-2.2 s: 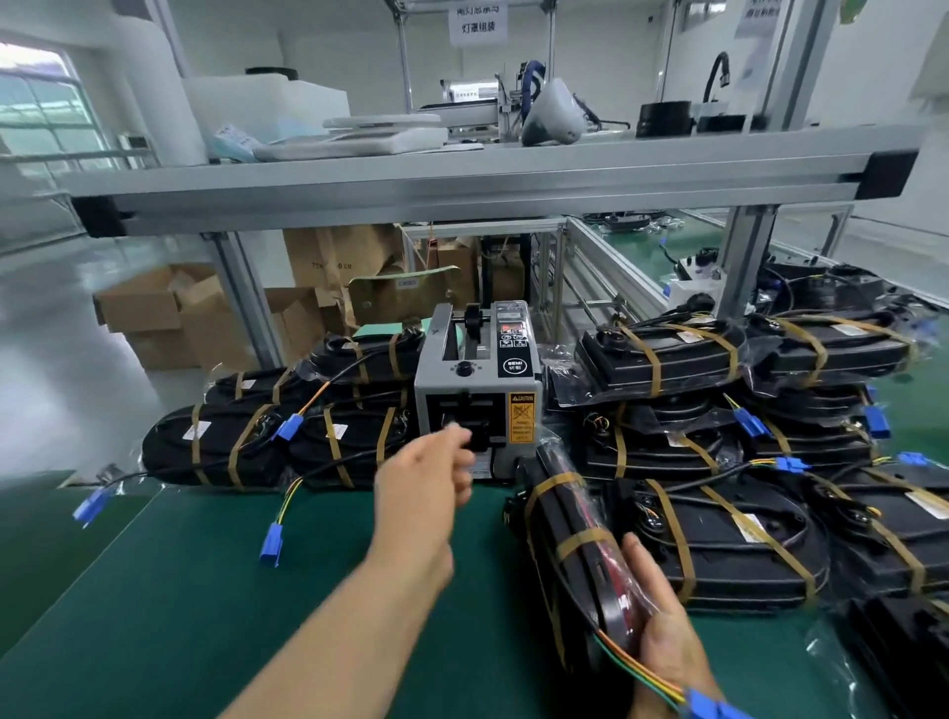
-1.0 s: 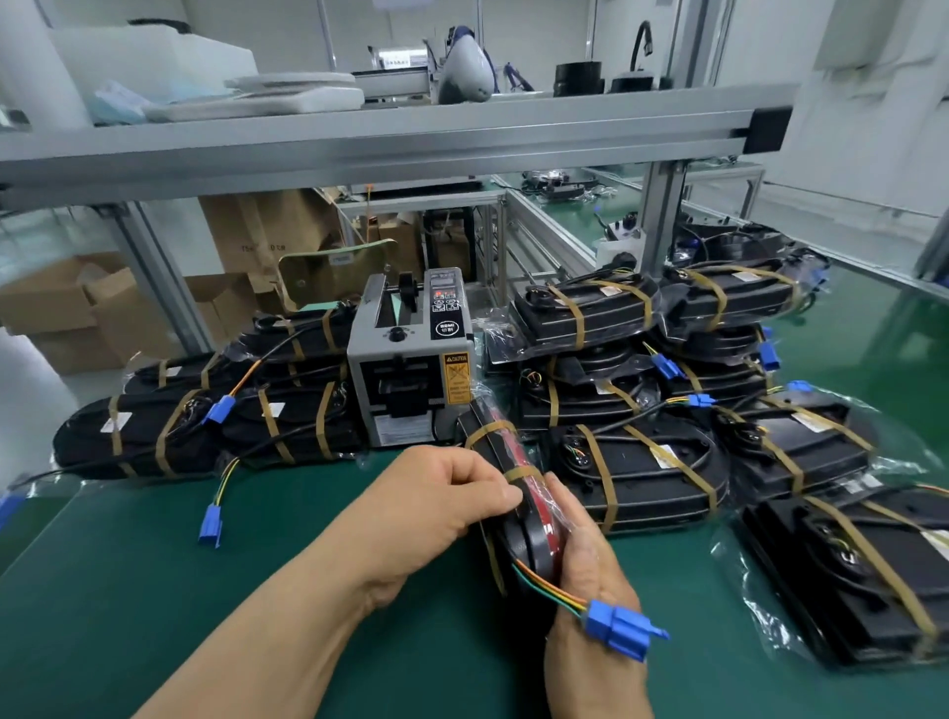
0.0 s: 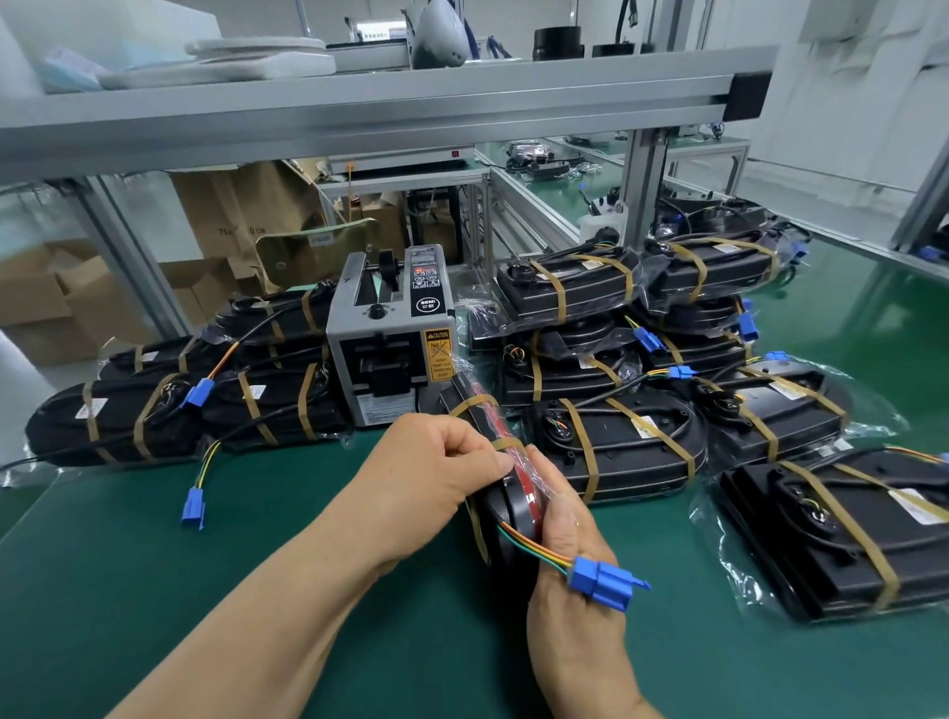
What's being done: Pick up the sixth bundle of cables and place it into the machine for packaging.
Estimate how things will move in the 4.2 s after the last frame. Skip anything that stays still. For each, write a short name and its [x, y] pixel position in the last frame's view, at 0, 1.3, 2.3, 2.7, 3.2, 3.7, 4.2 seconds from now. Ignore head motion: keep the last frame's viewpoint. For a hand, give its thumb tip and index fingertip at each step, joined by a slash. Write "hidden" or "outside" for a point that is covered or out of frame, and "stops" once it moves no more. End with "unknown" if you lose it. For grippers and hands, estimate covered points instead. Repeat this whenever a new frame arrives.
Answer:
left hand: [514, 454]/[501, 478] [514, 457]/[501, 475] [515, 459]/[491, 477] [504, 436]/[484, 438] [511, 481]/[487, 447] [447, 416]/[441, 430] [440, 373]/[456, 377]

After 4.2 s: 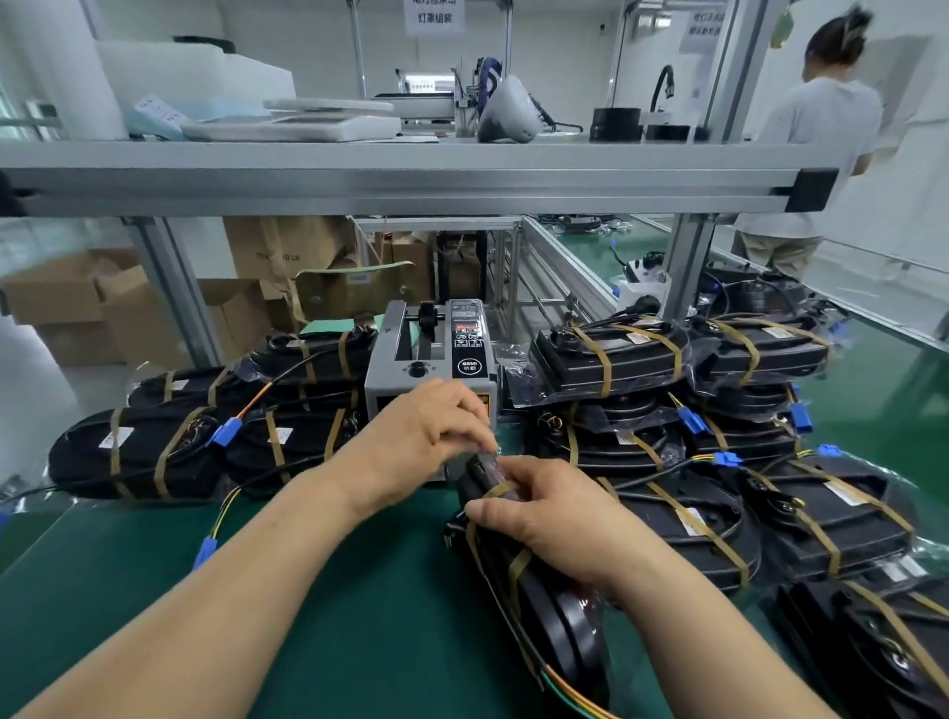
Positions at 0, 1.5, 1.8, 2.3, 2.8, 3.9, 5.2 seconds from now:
left hand: [481, 446]/[497, 452] [419, 416]/[417, 420] [443, 418]/[444, 427] [500, 444]/[493, 454] [503, 451]/[500, 456] [507, 466]/[503, 453] [525, 575]/[550, 569]
right hand: [463, 501]/[474, 496] [490, 467]/[501, 407] [484, 475]/[503, 401] [481, 477]/[534, 392] [484, 477]/[535, 400] [461, 489]/[503, 482] [651, 437]/[542, 438]

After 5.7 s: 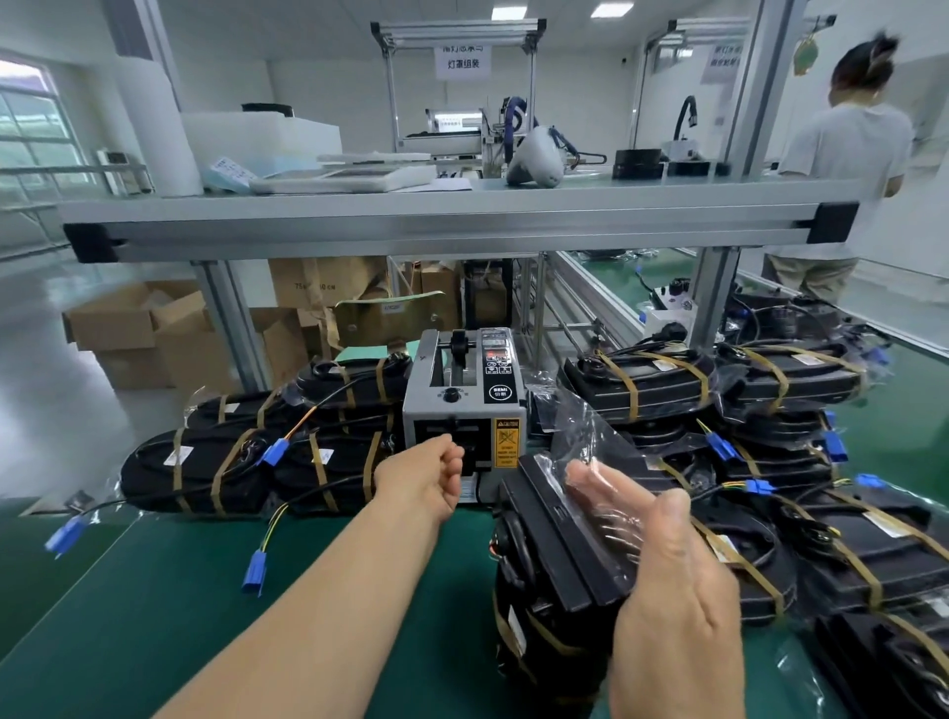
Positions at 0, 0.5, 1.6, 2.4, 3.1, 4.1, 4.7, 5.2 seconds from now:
black banded lamp unit with cable and blue connector: [560, 586] [569, 591] [557, 597] [554, 604] [562, 604] [539, 607] [538, 569] [540, 564]
left hand: [453, 441]/[458, 449] [482, 440]/[475, 458] [543, 513]/[532, 536] [558, 545]/[519, 490] [561, 517]/[530, 503] [557, 642]/[533, 513] [526, 607]/[519, 534] [452, 439]/[454, 450]
right hand: [682, 492]/[587, 466] [696, 504]/[590, 478] [672, 514]/[569, 484] [665, 519]/[567, 489] [675, 515]/[582, 483] outside/[566, 524] [553, 593]/[568, 520] [557, 587]/[585, 513]

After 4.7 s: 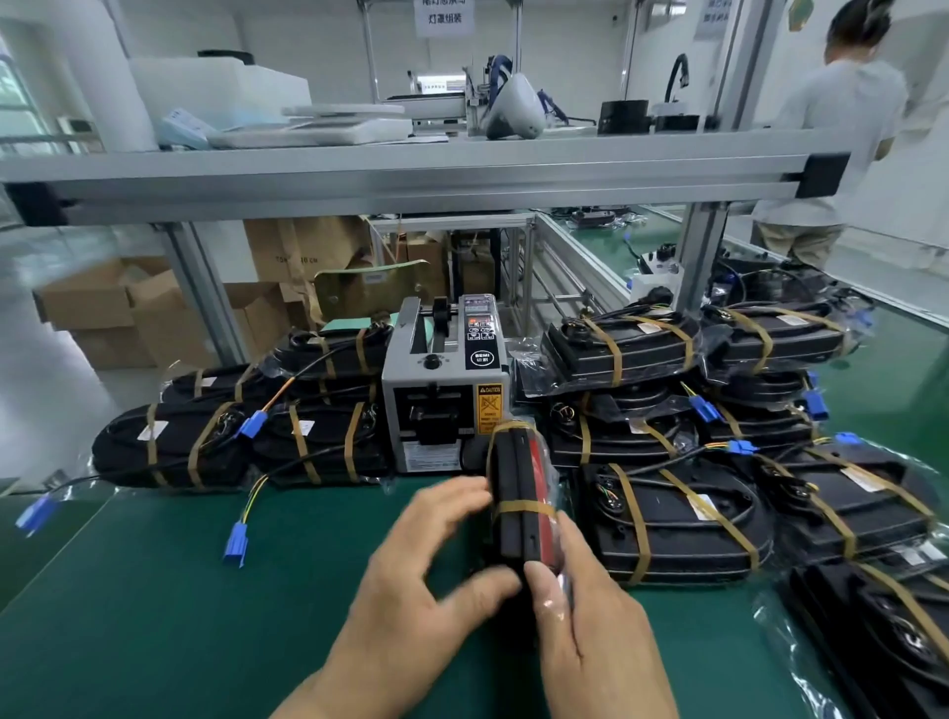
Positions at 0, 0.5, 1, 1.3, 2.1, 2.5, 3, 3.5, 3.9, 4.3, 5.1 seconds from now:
left hand: [506, 568]/[499, 497] [435, 407]/[436, 418] [497, 453]/[495, 470] [544, 525]/[532, 545] [540, 535]/[515, 548] [543, 535]/[516, 548] [544, 514]/[503, 515] [530, 537]/[512, 515] [523, 532]/[514, 524] [524, 552]/[509, 540] [507, 501]/[507, 515]
right hand: [533, 554]/[550, 483] [537, 547]/[566, 475] [538, 555]/[550, 483] [528, 559]/[544, 487] [528, 557]/[543, 483] [527, 561]/[545, 486] [525, 557]/[536, 479] [530, 561]/[540, 486] [519, 556]/[537, 480] [544, 524]/[527, 495] [509, 436]/[502, 451]

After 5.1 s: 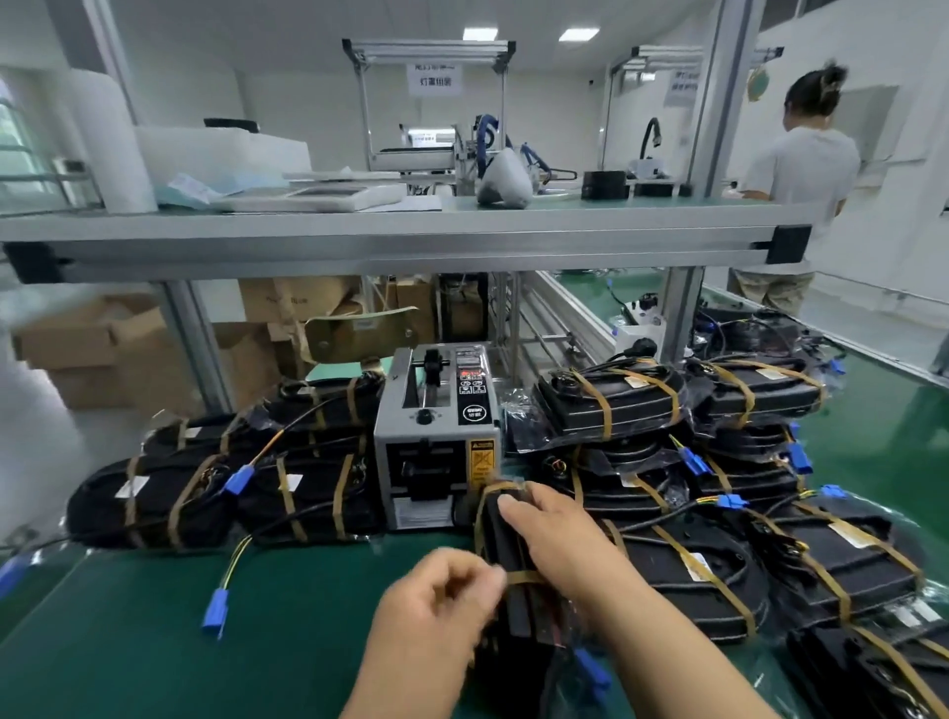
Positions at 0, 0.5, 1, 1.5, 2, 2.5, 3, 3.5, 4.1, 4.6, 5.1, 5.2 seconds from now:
black banded lamp unit with cable and blue connector: [522, 596] [524, 600] [515, 641] [509, 665] [509, 665] [509, 665] [506, 666] [503, 667] [511, 666] [524, 639] [418, 622] [366, 586]
left hand: [501, 568]/[502, 584] [424, 458]/[426, 469] [450, 495]/[452, 511] [472, 541]/[460, 557] [474, 543]/[463, 561] [478, 544]/[465, 565] [473, 542]/[465, 560] [470, 524]/[448, 533] [469, 545]/[454, 546] [388, 610]/[365, 600] [330, 599]/[351, 613] [288, 592]/[308, 585]
right hand: [501, 496]/[494, 511] [502, 494]/[491, 495] [477, 583]/[454, 550] [470, 605]/[449, 556] [462, 609]/[451, 551] [461, 606]/[442, 568] [459, 608]/[440, 571] [453, 607]/[434, 561] [435, 611]/[441, 573] [487, 570]/[477, 497] [402, 527]/[372, 479] [412, 480]/[394, 453]

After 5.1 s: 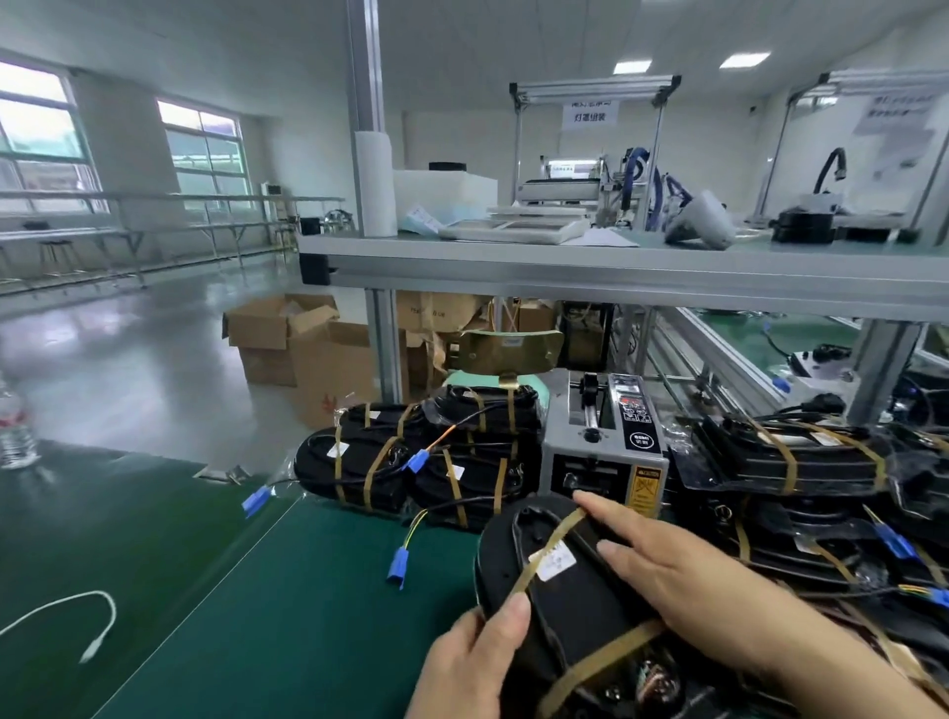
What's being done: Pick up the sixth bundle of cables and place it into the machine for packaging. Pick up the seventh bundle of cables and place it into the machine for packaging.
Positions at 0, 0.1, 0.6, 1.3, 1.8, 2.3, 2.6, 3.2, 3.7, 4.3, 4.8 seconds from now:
black banded lamp unit with cable and blue connector: [590, 623] [541, 577] [459, 421] [473, 449] stops
black banded lamp unit with cable and blue connector: outside outside outside outside outside outside outside outside outside [717, 675] [643, 633]
left hand: [523, 577]/[534, 596] [492, 560]/[495, 561] [455, 421]/[466, 427] [470, 444]/[467, 476] [467, 495]/[441, 500] [897, 592]/[902, 595] outside outside outside outside/[698, 576] [552, 522]/[566, 526]
right hand: [596, 529]/[567, 481] [604, 489]/[584, 462] [491, 447]/[530, 418] [502, 499]/[538, 462] [590, 575]/[576, 549] outside outside outside outside [906, 612]/[927, 550] [650, 653]/[654, 563]

